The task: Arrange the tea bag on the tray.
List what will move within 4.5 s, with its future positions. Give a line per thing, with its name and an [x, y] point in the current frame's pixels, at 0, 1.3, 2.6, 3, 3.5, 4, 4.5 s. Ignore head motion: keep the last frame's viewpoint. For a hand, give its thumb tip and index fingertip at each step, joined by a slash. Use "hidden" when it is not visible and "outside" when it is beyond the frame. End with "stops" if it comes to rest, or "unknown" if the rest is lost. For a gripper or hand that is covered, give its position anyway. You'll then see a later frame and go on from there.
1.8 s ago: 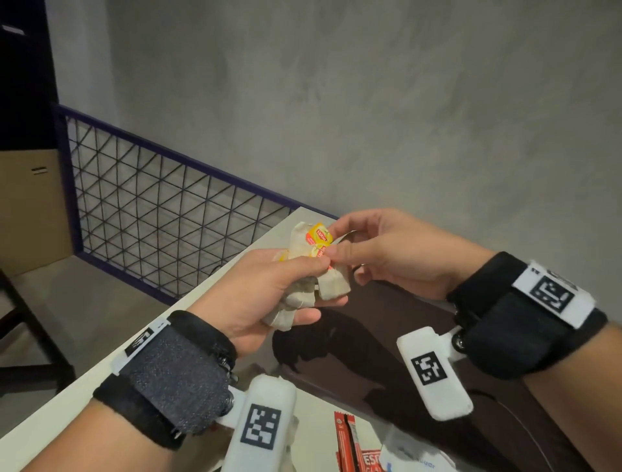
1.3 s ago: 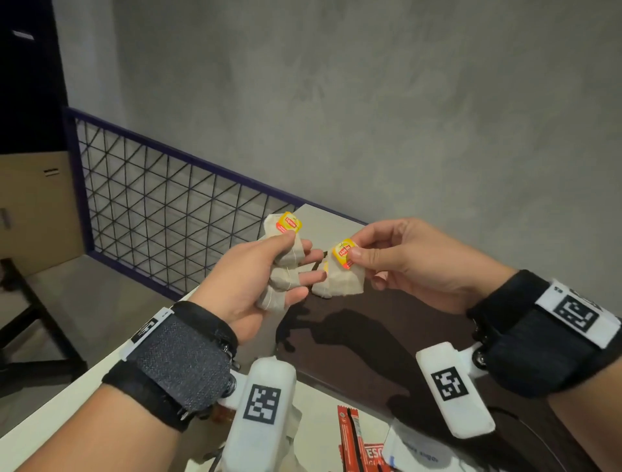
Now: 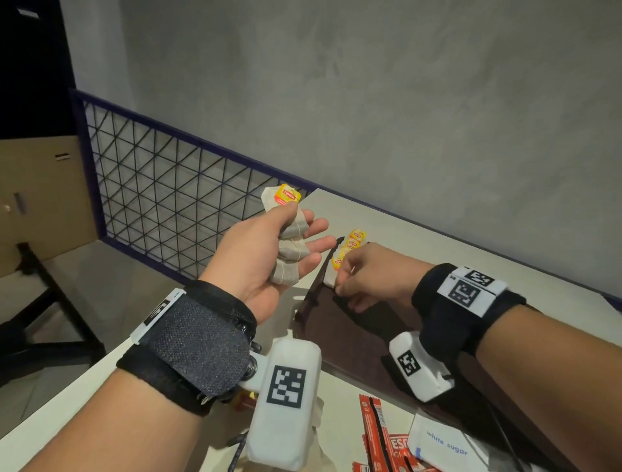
bunch of tea bags: [287, 234] [315, 266] [320, 265] [323, 263] [308, 253] [280, 258] [299, 253]
yellow-tagged tea bag: [281, 200] [368, 246] [365, 258] [372, 255] [358, 241] [337, 282] [339, 277]
yellow-tagged tea bag: hidden hidden hidden hidden hidden [285, 247] [308, 239]
left hand: [297, 202]/[314, 214] [356, 242]/[355, 244] [356, 244]/[363, 250] [371, 251]/[365, 248] [343, 234]/[339, 239] [284, 237]/[294, 232] [307, 228]/[317, 229]
right hand: [341, 291]/[343, 289] [381, 245]/[382, 234] [379, 248]/[376, 242] [377, 242]/[381, 248] [367, 239]/[368, 240] [340, 276]/[346, 274] [339, 256]/[347, 251]

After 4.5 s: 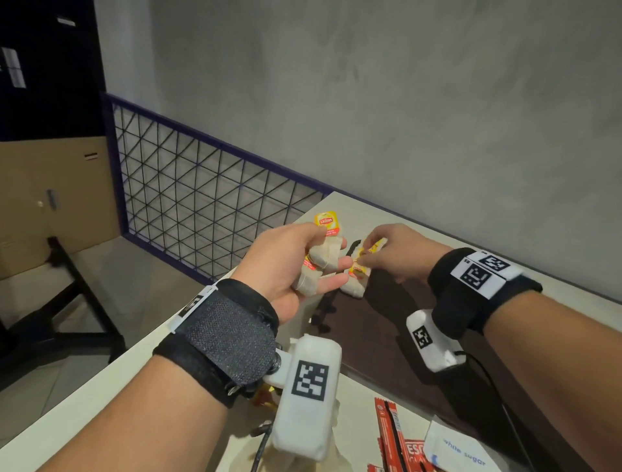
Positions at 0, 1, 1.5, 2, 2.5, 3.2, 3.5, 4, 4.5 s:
bunch of tea bags: [319, 255] [327, 258] [327, 255] [310, 233] [333, 241] [334, 241] [333, 241] [307, 265] [307, 252]
yellow-tagged tea bag: [328, 241] [352, 247] [355, 245] [367, 238] [366, 240] [366, 247] [365, 250] [358, 286] [356, 287]
left hand: [327, 230]/[336, 231] [348, 235]/[350, 230] [355, 239]/[352, 231] [346, 228]/[337, 224] [374, 245]/[365, 250] [367, 253]/[364, 257] [365, 252]/[363, 257] [332, 204]/[330, 222] [309, 207]/[327, 225]
right hand: [356, 259]/[365, 254] [359, 229]/[358, 232] [361, 225]/[360, 231] [370, 216]/[373, 227] [366, 220]/[368, 229] [366, 226]/[375, 233] [358, 225]/[372, 231] [355, 270]/[365, 271] [358, 276]/[367, 270]

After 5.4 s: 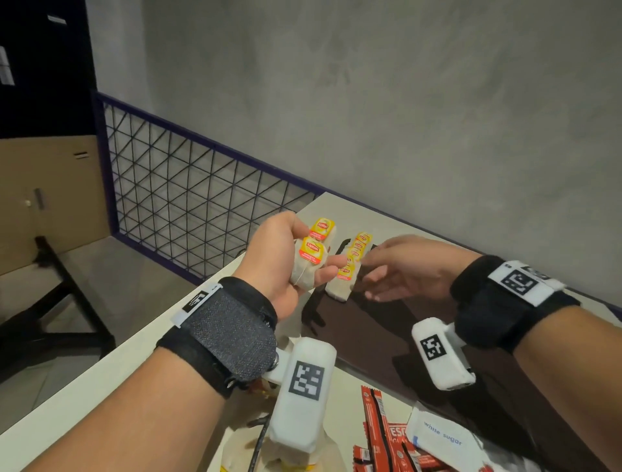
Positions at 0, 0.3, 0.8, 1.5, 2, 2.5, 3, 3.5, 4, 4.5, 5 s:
bunch of tea bags: [312, 253] [329, 266] hidden hidden hidden hidden hidden hidden hidden hidden hidden
yellow-tagged tea bag: [322, 234] [344, 248] [347, 240] [331, 299] [340, 285] [338, 290] [338, 290] hidden hidden hidden hidden
yellow-tagged tea bag: [307, 264] [322, 276] [318, 278] [297, 251] [299, 251] [312, 260] [340, 228] [341, 304] [336, 294] stops
bunch of tea bags: hidden hidden hidden hidden hidden hidden hidden hidden hidden [303, 467] outside
left hand: [310, 230]/[328, 231] [330, 241]/[349, 242] [328, 228]/[344, 244] [295, 203]/[303, 220] [297, 203]/[307, 221] [310, 207]/[341, 228] [331, 242]/[346, 234] [300, 213]/[305, 214] [298, 212]/[306, 209] [346, 217]/[348, 220] outside/[267, 450]
right hand: [358, 262]/[355, 269] [365, 218]/[354, 234] [361, 229]/[366, 230] [333, 286]/[337, 286] [340, 271]/[344, 270] [311, 231]/[324, 246] [343, 222]/[350, 225] [341, 294]/[349, 293] [332, 275]/[344, 277] [371, 444]/[368, 410] outside/[293, 451]

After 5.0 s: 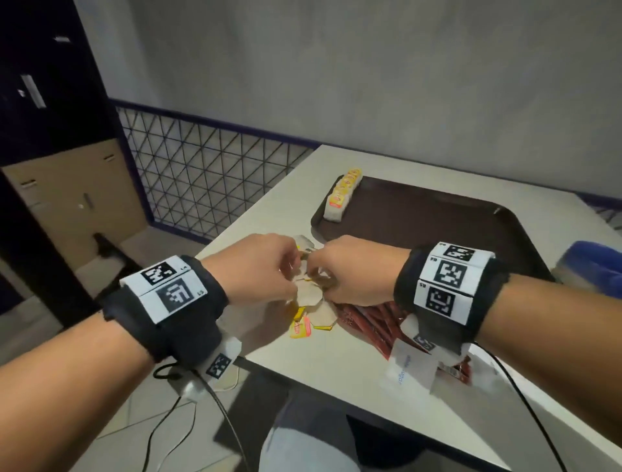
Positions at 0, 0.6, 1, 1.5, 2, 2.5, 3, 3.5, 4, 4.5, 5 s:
bunch of tea bags: [307, 280] [300, 273] [306, 248] [325, 238] [366, 232] [392, 249] [406, 209] [421, 202] [406, 196] [398, 190] [394, 189]
left hand: [295, 287]/[297, 271] [289, 276]/[293, 278] [300, 243]/[305, 241] [339, 221]/[332, 198] [316, 277]/[330, 252] [319, 243]/[316, 247] [391, 192]/[391, 201] [428, 168]/[445, 190] [411, 190]/[425, 193] [415, 189]/[418, 191] [414, 189]/[411, 186]
right hand: [322, 290]/[313, 279] [312, 267]/[312, 271] [313, 251]/[315, 249] [336, 238]/[334, 242] [375, 232]/[371, 237] [397, 242]/[387, 249] [422, 206]/[417, 208] [423, 196]/[421, 197] [415, 191]/[415, 176] [432, 170]/[434, 177] [444, 166]/[436, 154]

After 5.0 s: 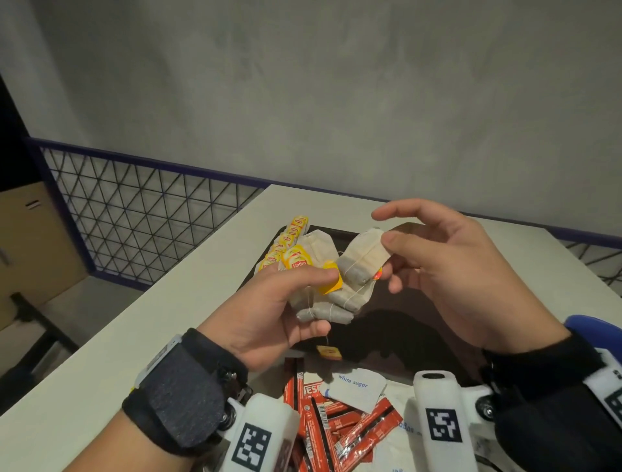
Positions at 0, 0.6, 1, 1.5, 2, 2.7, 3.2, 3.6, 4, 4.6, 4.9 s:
bunch of tea bags: [319, 277] [314, 272] [298, 260] [282, 251] [287, 260] [297, 276] [293, 265] [277, 256] [254, 241] [229, 230] [229, 232]
yellow-tagged tea bag: [363, 257] [385, 238] [409, 220] [401, 231] [427, 212] [388, 245] [353, 267] [332, 263] [312, 238] [290, 222] [284, 220]
yellow-tagged tea bag: hidden [352, 272] [329, 266] [313, 254] [314, 265] [301, 388] stops
left hand: [345, 279]/[347, 266] [332, 278]/[336, 258] [313, 267]/[315, 260] [300, 248]/[303, 246] [311, 267]/[308, 253] [338, 285]/[344, 273] [343, 266]/[341, 254] [322, 253]/[323, 251] [295, 227]/[293, 228] [262, 209]/[259, 212] [260, 211]/[259, 212]
right hand: [387, 240]/[374, 224] [399, 225]/[395, 211] [419, 187]/[418, 191] [415, 210]/[401, 192] [459, 190]/[436, 165] [393, 217]/[380, 206] [349, 245]/[349, 233] [343, 263]/[323, 242] [288, 334]/[287, 338] [337, 295]/[339, 282] [350, 285]/[351, 280]

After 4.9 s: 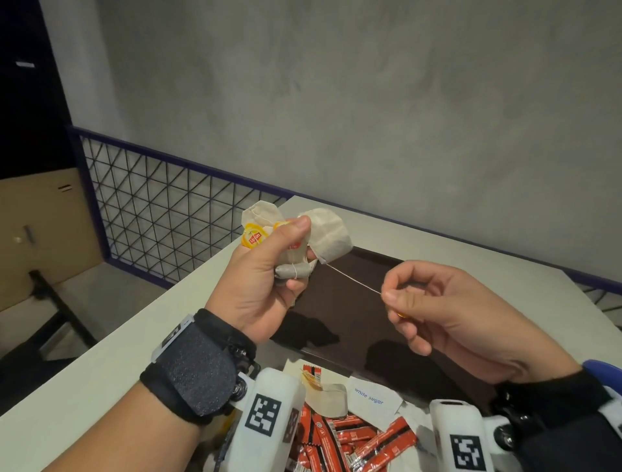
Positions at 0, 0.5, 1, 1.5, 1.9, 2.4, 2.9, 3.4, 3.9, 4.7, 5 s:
bunch of tea bags: [275, 239] [274, 239] [277, 243] [277, 241] [286, 249] [291, 252] [320, 276] [321, 280] [319, 280] [320, 274] [319, 273]
yellow-tagged tea bag: [327, 235] [322, 234] [327, 244] [327, 241] [337, 252] [341, 257] [365, 305] [374, 285] [363, 278] [366, 294] [363, 294]
left hand: [306, 224]/[303, 225] [307, 225]/[301, 228] [309, 230]/[310, 232] [309, 231]/[307, 237] [329, 245]/[317, 245] [333, 249]/[323, 250] [359, 283]/[358, 286] [364, 267]/[367, 282] [359, 278]/[361, 276] [363, 284]/[355, 284] [363, 282]/[356, 283]
right hand: [383, 302]/[383, 298] [387, 285]/[386, 283] [371, 298]/[363, 290] [374, 312]/[361, 297] [390, 270]/[375, 267] [387, 264]/[377, 267] [374, 285]/[360, 281] [398, 272]/[392, 272] [403, 273]/[390, 258] [373, 287]/[381, 291] [378, 283]/[379, 286]

